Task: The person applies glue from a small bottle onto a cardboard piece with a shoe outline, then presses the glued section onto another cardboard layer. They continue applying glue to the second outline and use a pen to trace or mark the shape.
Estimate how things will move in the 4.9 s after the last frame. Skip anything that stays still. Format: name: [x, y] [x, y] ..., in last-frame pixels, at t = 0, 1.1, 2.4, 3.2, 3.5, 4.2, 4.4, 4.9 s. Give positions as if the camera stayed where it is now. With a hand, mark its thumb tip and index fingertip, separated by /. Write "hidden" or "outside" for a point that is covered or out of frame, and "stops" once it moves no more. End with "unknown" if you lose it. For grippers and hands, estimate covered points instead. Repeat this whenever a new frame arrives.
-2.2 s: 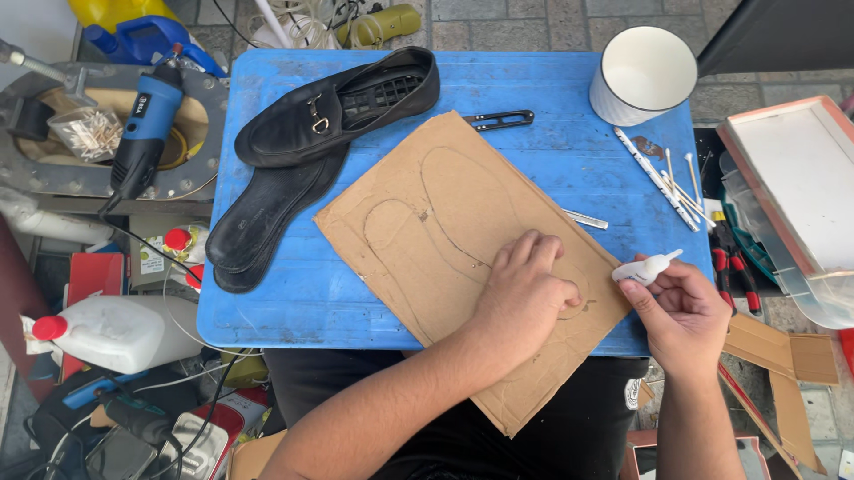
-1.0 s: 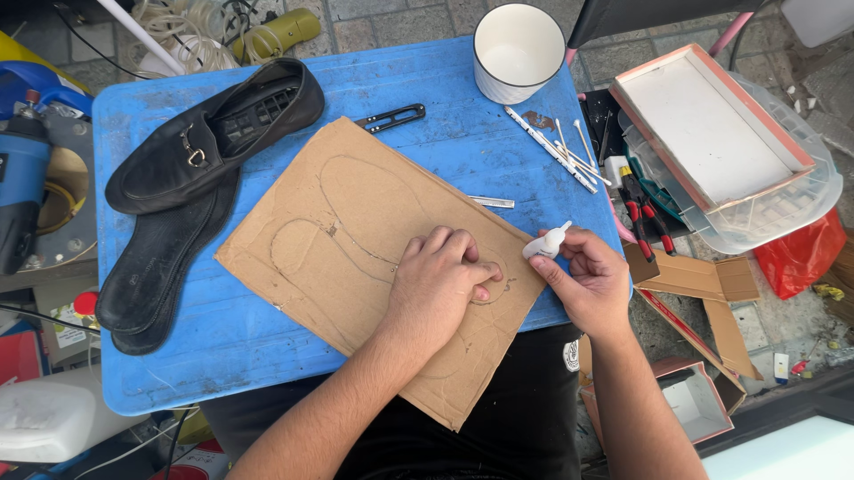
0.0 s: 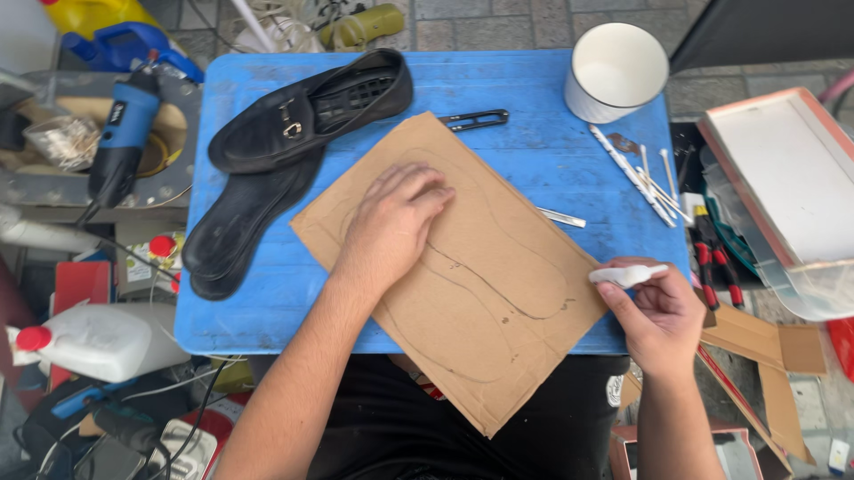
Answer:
cardboard sheet with shoe outlines: [454, 269] [454, 269] [468, 287] [412, 287] [442, 311] [476, 276] stops
small white glue bottle: [624, 276] [629, 272] [631, 257] [662, 239] [637, 256] [655, 270] [659, 295] [683, 301]
left hand: [443, 212]/[453, 198] [412, 202]/[410, 168] [380, 217]/[347, 193] [293, 292]/[303, 277] [360, 391]/[352, 362] outside/[573, 466] [561, 288]/[563, 257] [572, 254]/[568, 205]
right hand: [608, 287]/[619, 268] [613, 283]/[626, 272] [615, 270]/[626, 257] [642, 252]/[656, 234] [622, 268]/[633, 249] [640, 288]/[648, 268] [641, 309]/[652, 291] [665, 314]/[678, 297]

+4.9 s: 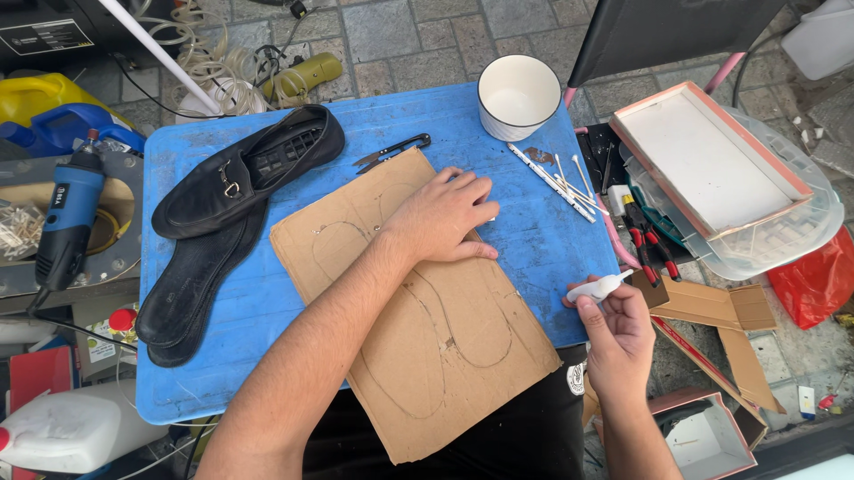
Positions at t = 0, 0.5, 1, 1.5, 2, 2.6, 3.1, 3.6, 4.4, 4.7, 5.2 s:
cardboard sheet with shoe outlines: [414, 300] [409, 303] [419, 308] [390, 331] stops
small white glue bottle: [596, 288] [586, 286] [596, 262] [525, 262] [514, 274] [501, 265] [501, 265] [503, 258] [501, 285] [521, 282] [536, 265]
left hand: [495, 262]/[484, 218] [486, 265]/[474, 210] [443, 212]/[391, 220] [420, 258]/[415, 229] [464, 277]/[481, 261] [465, 277]/[481, 260] [464, 277]/[481, 259] [465, 277]/[482, 257] [464, 277]/[481, 259] [471, 270]/[487, 256] [481, 274]/[482, 230]
right hand: [584, 303]/[593, 286] [575, 300]/[584, 282] [580, 275]/[593, 257] [527, 276]/[530, 254] [529, 281]/[524, 265] [516, 271]/[508, 256] [521, 270]/[511, 262] [522, 263]/[513, 254] [524, 286]/[512, 277] [539, 285]/[540, 276] [530, 279]/[530, 257]

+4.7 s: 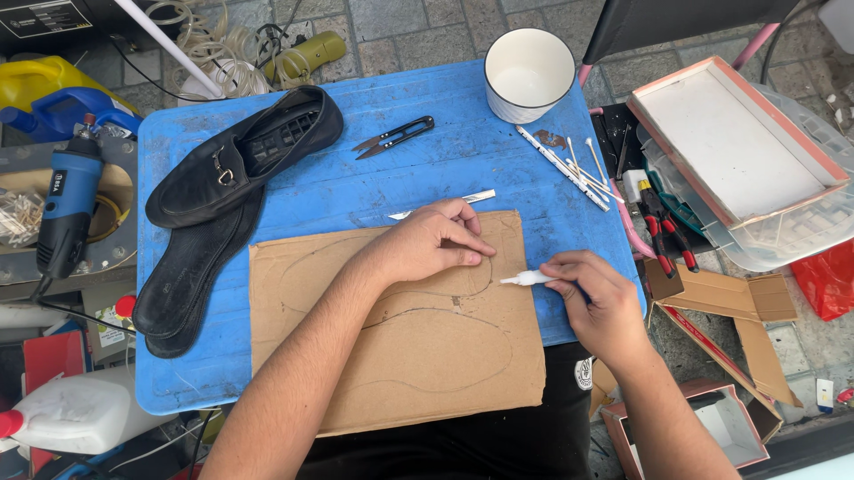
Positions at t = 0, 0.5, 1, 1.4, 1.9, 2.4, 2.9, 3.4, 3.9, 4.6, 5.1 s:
small white glue bottle: [530, 277] [546, 260] [531, 253] stops
left hand: [477, 265]/[494, 250] [487, 269]/[488, 223] [483, 269]/[466, 261] [455, 284]/[460, 281] [465, 279]/[463, 279] [454, 279]/[461, 278] [469, 287]/[464, 287] [474, 289]/[463, 285] [473, 289]/[464, 286] [469, 285]/[460, 288] [467, 284]/[461, 289]
right hand: [548, 280]/[549, 271] [540, 275]/[539, 251] [521, 267]/[525, 246] [524, 268]/[528, 250] [520, 267]/[523, 250] [525, 261]/[528, 242] stops

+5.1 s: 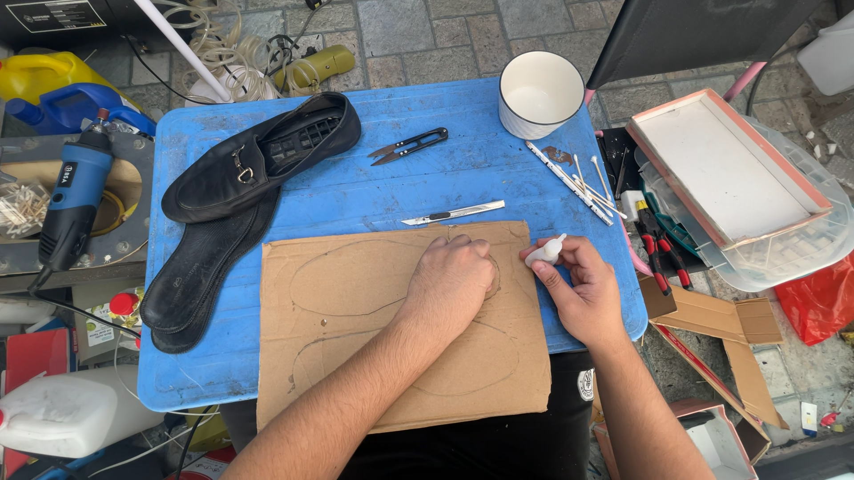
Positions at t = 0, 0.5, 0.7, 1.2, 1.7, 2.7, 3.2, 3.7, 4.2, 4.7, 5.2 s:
small white glue bottle: [546, 251] [545, 251] [546, 250] [549, 249] [552, 253] [531, 273] [534, 273] [535, 272] [535, 273] [532, 269] [522, 273]
left hand: [482, 283]/[475, 288] [476, 281]/[473, 284] [473, 284]/[472, 282] [476, 285]/[476, 285] [463, 287]/[484, 283] [455, 308]/[473, 287] [330, 285]/[305, 259] [338, 286]/[310, 261] [313, 284]/[309, 258] [331, 302]/[328, 270] [470, 329]/[465, 285]
right hand: [537, 265]/[542, 247] [537, 265]/[542, 246] [537, 265]/[541, 246] [539, 264]/[543, 245] [543, 267]/[548, 252] [521, 283]/[523, 275] [523, 279]/[529, 270] [522, 276]/[530, 269] [523, 278]/[531, 273] [519, 279]/[524, 264] [510, 287]/[508, 272]

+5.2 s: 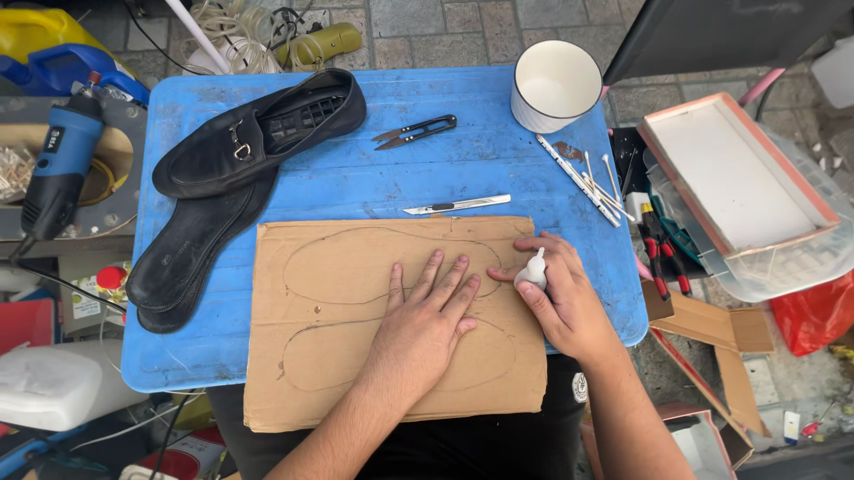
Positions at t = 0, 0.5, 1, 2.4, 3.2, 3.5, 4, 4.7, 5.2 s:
small white glue bottle: [532, 271] [549, 264] [534, 273] [552, 257] [711, 179] [747, 206] [743, 231] [735, 196] hidden
left hand: [476, 325]/[473, 280] [478, 323]/[475, 277] [466, 324]/[467, 275] [472, 356]/[456, 261] [463, 349]/[467, 273] [448, 325]/[443, 264] [447, 322]/[444, 259] [457, 318]/[442, 241] [400, 330]/[362, 259]
right hand: [519, 284]/[518, 268] [534, 273]/[527, 254] [521, 285]/[513, 267] [538, 268]/[545, 258] [700, 181]/[720, 185] [733, 202]/[752, 211] [729, 224]/[752, 236] [678, 221]/[721, 205] [487, 295]/[482, 274]

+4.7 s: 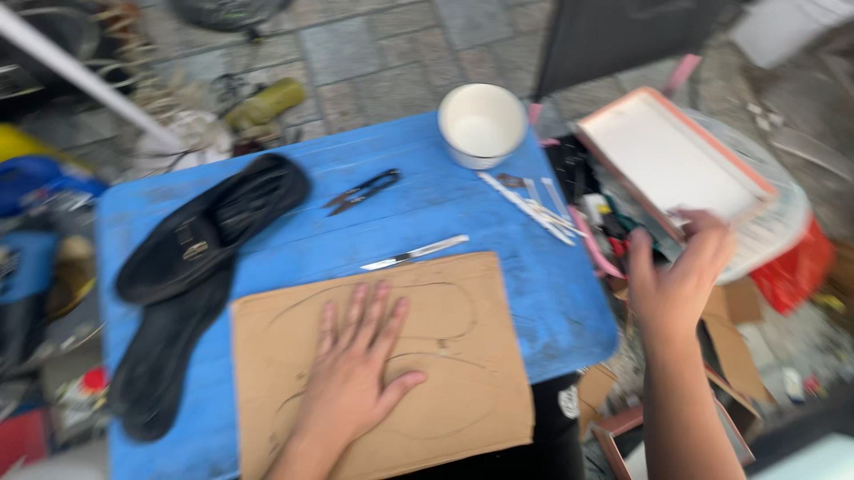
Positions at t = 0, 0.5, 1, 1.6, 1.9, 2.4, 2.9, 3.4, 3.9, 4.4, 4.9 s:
cardboard sheet with shoe outlines: [382, 369] [382, 369] [386, 362] [403, 358] [410, 346] stops
silver utility knife: [415, 252] [415, 252] [415, 252] [422, 257] [426, 249] [404, 230] [370, 262] [368, 265] [376, 259] [370, 257] [396, 249]
left hand: [425, 376]/[400, 299] [368, 396]/[322, 326] [278, 358]/[262, 323] [295, 299]/[291, 289] [286, 284]/[301, 291] [353, 236]/[351, 267] [357, 258]/[347, 293] [353, 264]/[346, 312] [355, 255]/[346, 311] [354, 252]/[347, 313] [360, 256]/[355, 314]
right hand: [631, 245]/[668, 228] [454, 345]/[446, 324] [453, 327]/[452, 307] [453, 275]/[444, 248] [446, 252]/[434, 239] [406, 241]/[404, 222] [376, 276]/[366, 252] [375, 274]/[357, 250] [381, 270]/[368, 250] [374, 266]/[356, 247] [390, 255]/[376, 239]

